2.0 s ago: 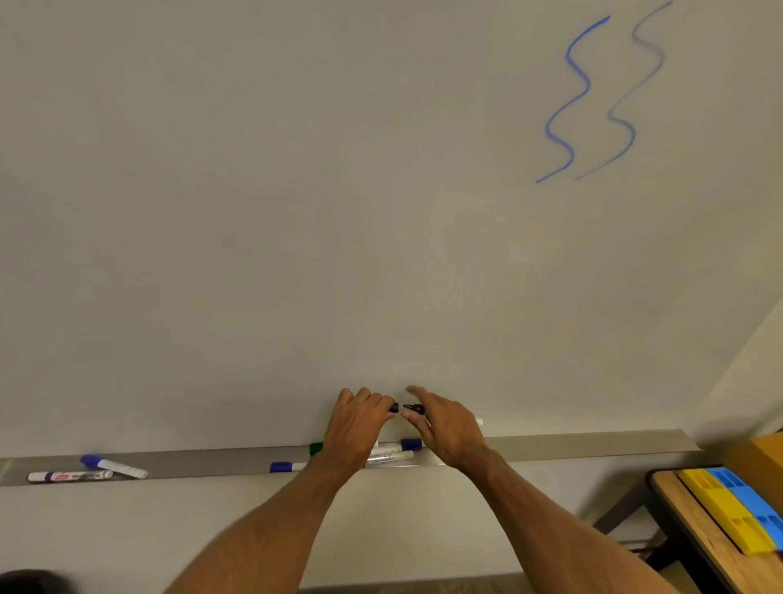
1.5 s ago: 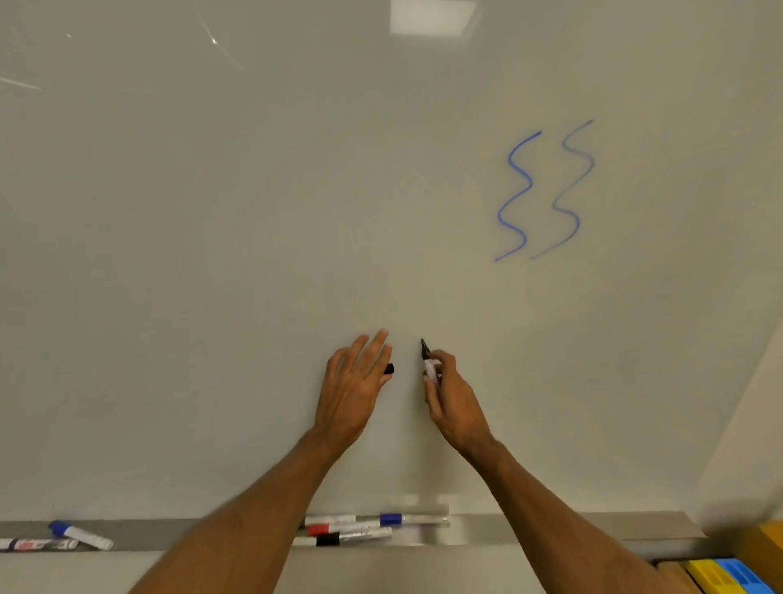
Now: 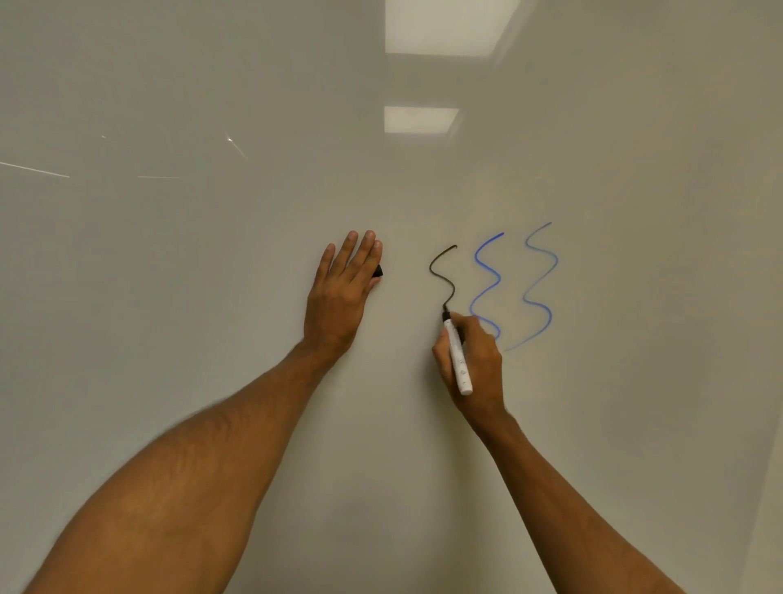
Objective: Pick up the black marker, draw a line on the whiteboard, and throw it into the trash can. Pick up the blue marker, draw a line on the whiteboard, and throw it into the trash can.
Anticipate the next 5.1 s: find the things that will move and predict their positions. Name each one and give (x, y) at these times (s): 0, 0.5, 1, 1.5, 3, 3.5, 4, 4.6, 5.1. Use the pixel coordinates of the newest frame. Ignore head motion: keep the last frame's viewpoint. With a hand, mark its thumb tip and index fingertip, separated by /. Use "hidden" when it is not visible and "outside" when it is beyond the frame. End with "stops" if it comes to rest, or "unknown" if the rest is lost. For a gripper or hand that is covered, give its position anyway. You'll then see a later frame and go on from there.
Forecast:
black-capped white marker: (456, 354) (451, 419) (417, 476) (416, 574) outside outside outside stops
left hand: (371, 274)/(369, 241) (372, 289)/(372, 257) (367, 497)/(371, 459) outside/(360, 558) outside outside outside outside outside
right hand: (448, 330)/(450, 326) (437, 402)/(442, 385) (408, 492)/(402, 473) (413, 584)/(398, 564) outside outside outside outside outside

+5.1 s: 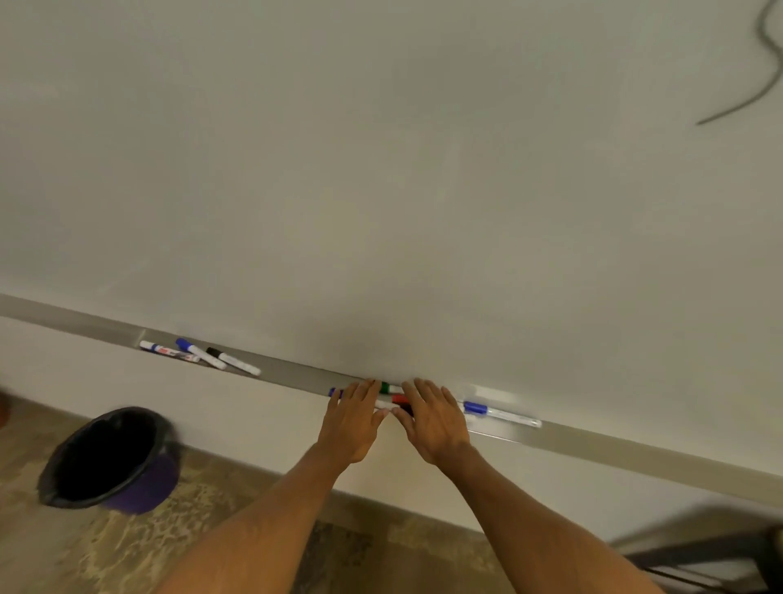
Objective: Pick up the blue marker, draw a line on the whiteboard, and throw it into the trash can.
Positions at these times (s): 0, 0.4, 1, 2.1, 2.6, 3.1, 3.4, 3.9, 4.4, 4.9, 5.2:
blue-capped white marker: (502, 415) (502, 415) (509, 430) (538, 399) (553, 389) (627, 188) outside outside (723, 68) (629, 226) (592, 248)
left hand: (391, 406)/(381, 375) (460, 428)/(457, 393) (484, 437)/(478, 402) (503, 409)/(505, 393) (492, 382)/(489, 370) (526, 191)/(539, 142) (590, 1)/outside outside outside outside (548, 83)/(566, 17)
right hand: (399, 404)/(406, 383) (470, 423)/(476, 404) (515, 440)/(512, 414) (520, 408)/(511, 391) (530, 376)/(528, 344) (622, 193)/(629, 153) (700, 29)/outside outside (728, 17)/(739, 6) (627, 189)/(629, 185) (575, 253)/(580, 213)

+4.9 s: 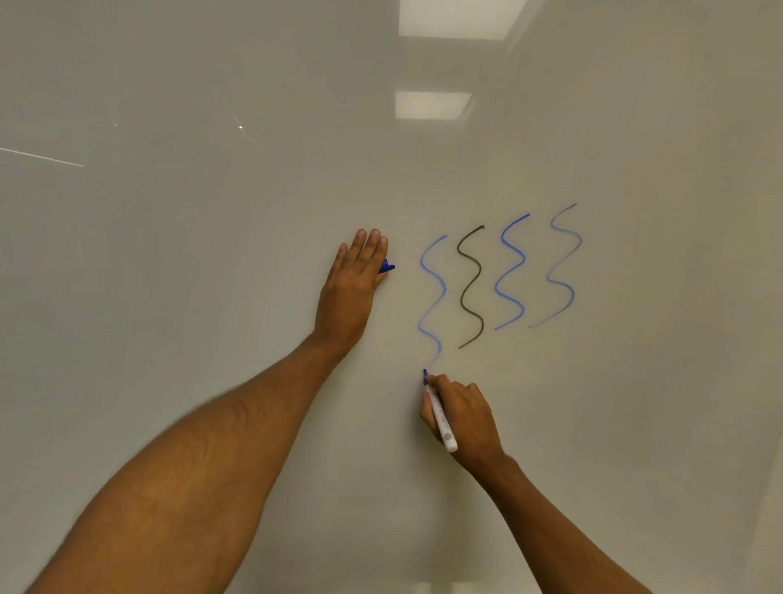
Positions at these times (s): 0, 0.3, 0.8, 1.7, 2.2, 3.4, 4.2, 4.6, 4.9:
blue-capped white marker: (440, 414) (427, 432) (410, 506) (413, 577) (383, 590) outside outside stops
left hand: (378, 272)/(376, 240) (368, 336)/(369, 306) (350, 543)/(355, 499) (384, 588)/(382, 555) outside/(349, 578) outside outside outside outside
right hand: (429, 392)/(431, 389) (418, 437)/(410, 409) (401, 510)/(394, 498) (408, 579)/(392, 572) outside/(354, 586) outside outside outside outside

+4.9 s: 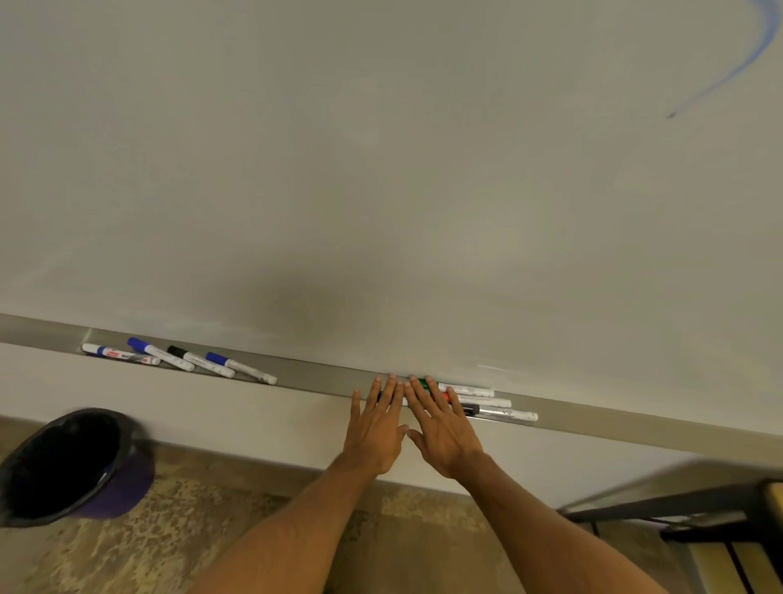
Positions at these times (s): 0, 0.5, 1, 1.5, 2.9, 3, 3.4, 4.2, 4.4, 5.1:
blue-capped plain white marker: (422, 404) (447, 408) (432, 403) (428, 389) (570, 230) (607, 183) outside outside outside (596, 192)
left hand: (412, 419)/(400, 375) (412, 406)/(412, 390) (394, 401)/(394, 384) (399, 383)/(397, 380) (493, 228)/(474, 163) (510, 157)/(495, 76) outside outside outside (462, 79)/outside
right hand: (408, 428)/(416, 397) (435, 429)/(436, 411) (436, 425)/(424, 407) (407, 389)/(404, 385) (565, 244)/(555, 206) (602, 185)/(583, 155) outside outside outside (578, 178)/(590, 145)

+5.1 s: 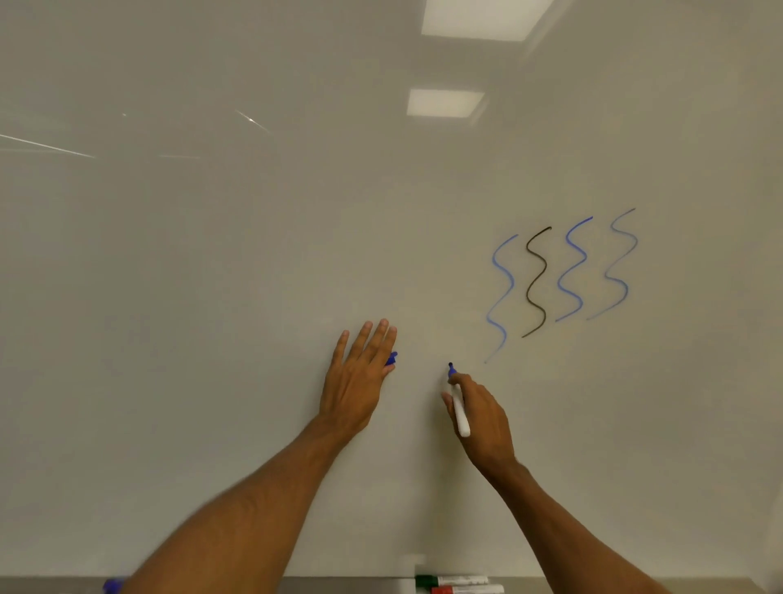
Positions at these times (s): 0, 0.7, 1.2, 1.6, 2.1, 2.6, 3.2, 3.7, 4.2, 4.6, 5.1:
blue-capped plain white marker: (459, 403) (383, 511) (340, 543) (309, 565) outside outside outside outside outside outside outside
left hand: (385, 362)/(384, 330) (314, 512)/(316, 469) (308, 581)/(309, 542) (279, 586)/(271, 587) outside outside outside outside outside outside outside
right hand: (448, 398)/(449, 381) (367, 525)/(360, 505) (335, 552)/(323, 545) (308, 577)/(290, 578) outside outside outside outside outside outside outside

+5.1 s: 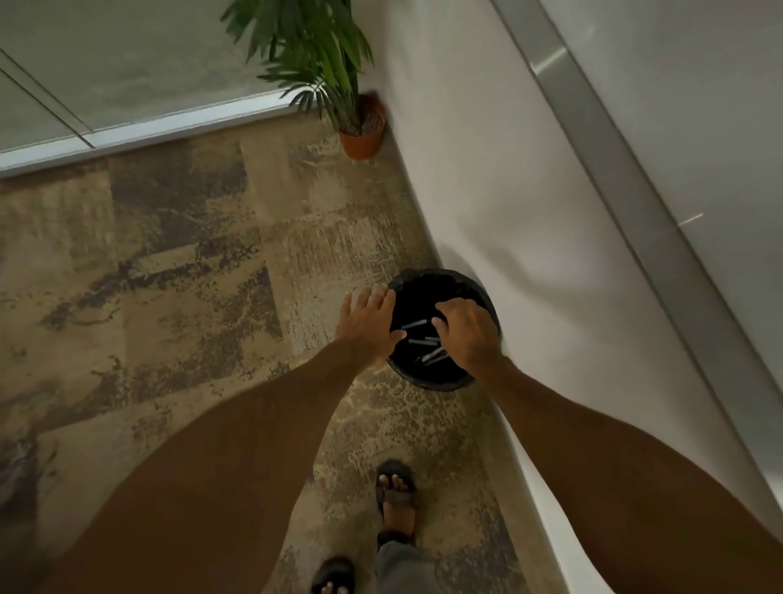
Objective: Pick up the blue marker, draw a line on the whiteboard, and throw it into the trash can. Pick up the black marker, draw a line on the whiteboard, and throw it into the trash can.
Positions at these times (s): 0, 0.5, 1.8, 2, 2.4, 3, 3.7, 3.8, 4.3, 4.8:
left hand: (404, 326)/(389, 283) (410, 345)/(389, 276) unknown
right hand: (435, 317)/(442, 303) (416, 365)/(451, 308) unknown

